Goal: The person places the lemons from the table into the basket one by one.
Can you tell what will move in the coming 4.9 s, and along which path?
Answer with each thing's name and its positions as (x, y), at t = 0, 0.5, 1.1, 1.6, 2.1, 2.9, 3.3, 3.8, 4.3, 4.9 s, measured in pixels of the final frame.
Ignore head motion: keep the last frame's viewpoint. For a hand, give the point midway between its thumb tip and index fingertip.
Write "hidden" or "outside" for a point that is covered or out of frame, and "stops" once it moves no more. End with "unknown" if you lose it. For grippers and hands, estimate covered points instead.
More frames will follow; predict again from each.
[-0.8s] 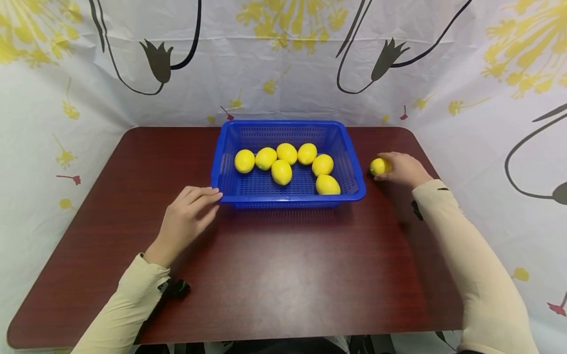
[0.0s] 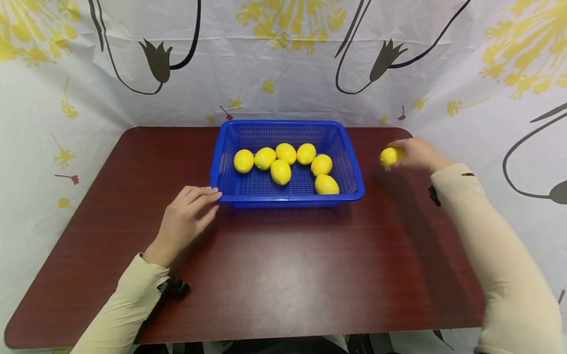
yellow lemon: (391, 157) (398, 140) (396, 133) (375, 132) (349, 131) (306, 142) (292, 145) (281, 145) (277, 144) (274, 144)
right hand: (391, 158) (397, 143) (396, 135) (375, 135) (349, 133) (307, 146) (293, 149) (283, 148) (278, 148) (274, 147)

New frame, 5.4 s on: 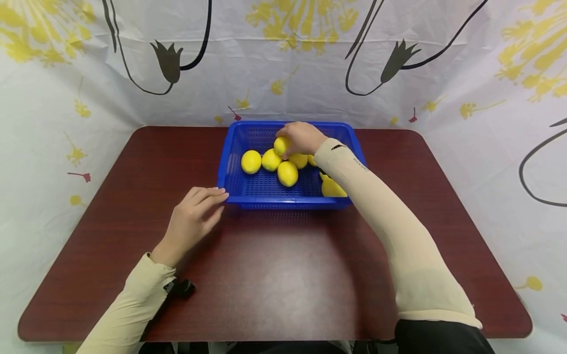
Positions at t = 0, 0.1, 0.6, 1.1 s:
yellow lemon: (283, 147) (286, 148) (293, 159) hidden
right hand: (284, 149) (286, 151) (293, 160) unknown

